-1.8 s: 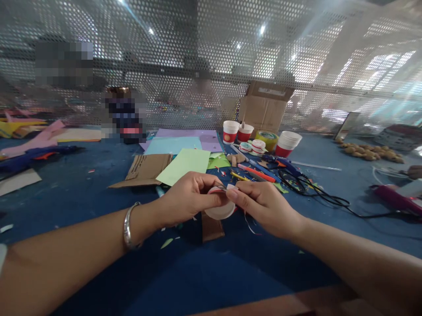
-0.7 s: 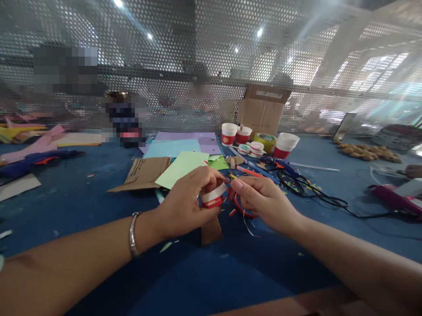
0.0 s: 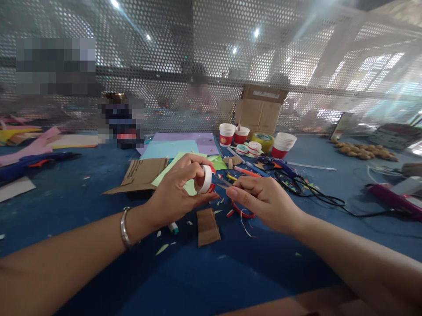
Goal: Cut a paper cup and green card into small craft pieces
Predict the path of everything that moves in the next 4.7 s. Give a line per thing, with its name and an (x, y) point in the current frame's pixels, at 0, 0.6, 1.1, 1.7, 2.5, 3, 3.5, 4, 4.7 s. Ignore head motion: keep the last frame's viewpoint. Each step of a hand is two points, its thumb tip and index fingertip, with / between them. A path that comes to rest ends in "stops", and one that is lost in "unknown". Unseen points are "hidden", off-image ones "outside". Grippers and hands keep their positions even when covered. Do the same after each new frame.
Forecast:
cut-down red and white paper cup base: (205, 179) (206, 180) (208, 182) (207, 181) (206, 180) (206, 181) (218, 191) (218, 202) (218, 199)
left hand: (219, 196)/(202, 188) (218, 196)/(203, 193) (220, 201)/(206, 193) (221, 198)/(204, 194) (217, 189)/(202, 191) (217, 190)/(208, 187) (223, 189)/(216, 188) (226, 199)/(226, 199) (228, 199)/(218, 199)
right hand: (226, 188)/(242, 207) (224, 193)/(240, 211) (225, 195)/(241, 212) (225, 194)/(243, 210) (225, 193)/(247, 209) (224, 192)/(245, 205) (232, 183)/(248, 195) (226, 198)/(233, 197) (228, 194)/(231, 195)

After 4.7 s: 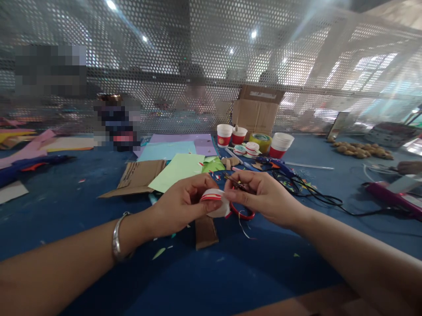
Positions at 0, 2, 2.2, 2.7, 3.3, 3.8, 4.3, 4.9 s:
cut-down red and white paper cup base: (215, 202) (212, 194) (206, 189) (207, 200) (209, 202) (205, 194) (196, 184) (197, 188)
left hand: (225, 202)/(215, 202) (218, 198)/(208, 197) (217, 187)/(209, 186) (216, 202)/(213, 200) (217, 205)/(218, 204) (218, 194)/(216, 190) (205, 187)/(210, 179) (210, 191)/(212, 184)
right hand: (224, 197)/(228, 197) (229, 194)/(240, 202) (229, 190)/(241, 195) (220, 196)/(225, 196) (224, 200)/(227, 204) (221, 192)/(228, 197) (221, 192)/(234, 201) (221, 195)/(234, 208)

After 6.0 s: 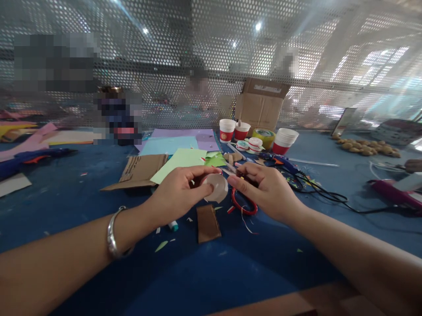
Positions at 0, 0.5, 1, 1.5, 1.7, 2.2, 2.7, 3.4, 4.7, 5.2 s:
cut-down red and white paper cup base: (215, 187) (222, 186) (223, 181) (223, 178) (221, 179) (210, 165) (212, 171) (211, 172) (207, 167) (213, 176)
left hand: (215, 186)/(222, 176) (231, 201)/(229, 172) (232, 202)/(226, 169) (225, 192)/(229, 162) (227, 196)/(228, 164) (218, 185)/(213, 151) (217, 192)/(218, 156) (219, 191)/(218, 158) (215, 181)/(212, 154) (220, 194)/(221, 164)
right hand: (229, 178)/(239, 186) (233, 183)/(233, 185) (227, 179)/(230, 186) (229, 178)/(235, 186) (231, 177)/(235, 185) (230, 175)/(247, 189) (231, 178)/(248, 194) (230, 180)/(253, 196) (235, 177)/(257, 191) (234, 177)/(258, 192)

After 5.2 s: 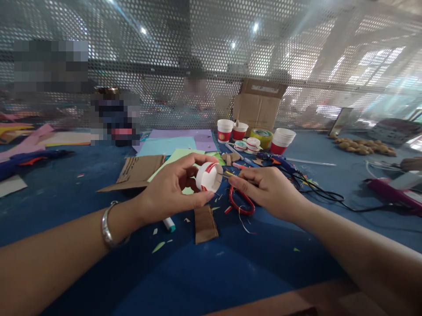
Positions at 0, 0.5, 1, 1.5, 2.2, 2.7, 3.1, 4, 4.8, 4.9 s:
cut-down red and white paper cup base: (209, 177) (208, 179) (209, 179) (209, 180) (206, 179) (208, 180) (204, 187) (200, 187) (202, 182) (205, 187)
left hand: (215, 195)/(217, 165) (213, 198)/(217, 167) (213, 198)/(218, 167) (213, 198)/(218, 168) (205, 195)/(217, 167) (211, 190)/(218, 169) (215, 183)/(214, 179) (209, 185)/(209, 185) (213, 176)/(205, 170) (216, 180)/(207, 173)
right hand: (230, 178)/(254, 192) (229, 181)/(254, 194) (229, 178)/(255, 193) (229, 180)/(255, 193) (229, 180)/(254, 195) (231, 182)/(253, 194) (227, 186)/(246, 197) (223, 190)/(240, 197) (226, 182)/(244, 189) (223, 185)/(241, 190)

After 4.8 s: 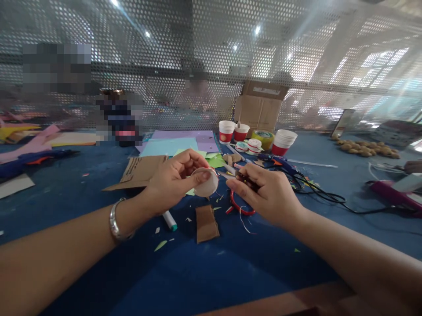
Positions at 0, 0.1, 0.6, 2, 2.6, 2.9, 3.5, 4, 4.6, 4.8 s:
cut-down red and white paper cup base: (204, 182) (207, 186) (211, 203) (207, 177) (208, 185) (210, 186) (212, 184) (211, 185) (212, 189) (211, 189)
red-handled scissors: (241, 183) (240, 184) (234, 193) (238, 185) (236, 187) stops
left hand: (215, 176)/(207, 169) (218, 180)/(209, 173) (222, 194)/(219, 191) (211, 171)/(198, 167) (216, 184)/(205, 185) (217, 186)/(200, 182) (217, 182)/(196, 181) stops
right hand: (228, 181)/(245, 189) (225, 184)/(243, 189) (223, 197)/(228, 202) (225, 184)/(230, 185) (223, 196)/(235, 197) (224, 197)/(239, 200) (226, 193)/(241, 201) (225, 192)/(241, 202) stops

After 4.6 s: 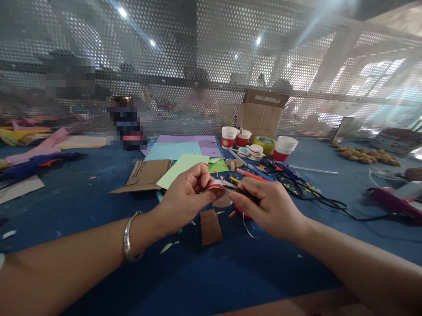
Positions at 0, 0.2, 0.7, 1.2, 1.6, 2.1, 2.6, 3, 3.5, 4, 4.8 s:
cut-down red and white paper cup base: (219, 192) (218, 193) (219, 196) (217, 189) (212, 187) (214, 188) (215, 186) (209, 182) stops
left hand: (227, 188)/(202, 187) (226, 187)/(203, 187) (226, 190)/(205, 185) (226, 188)/(221, 174) (225, 184)/(214, 173) (221, 179)/(213, 172) (225, 189)/(217, 173) (222, 183)/(214, 173) (217, 188)/(218, 172) stops
right hand: (231, 195)/(247, 206) (229, 195)/(244, 206) (230, 187)/(247, 202) (233, 177)/(237, 189) (229, 182)/(234, 191) (230, 183)/(235, 194) (230, 180)/(234, 190) (228, 188)/(237, 197) (228, 190)/(243, 203) (231, 187)/(246, 202) (231, 189)/(250, 204)

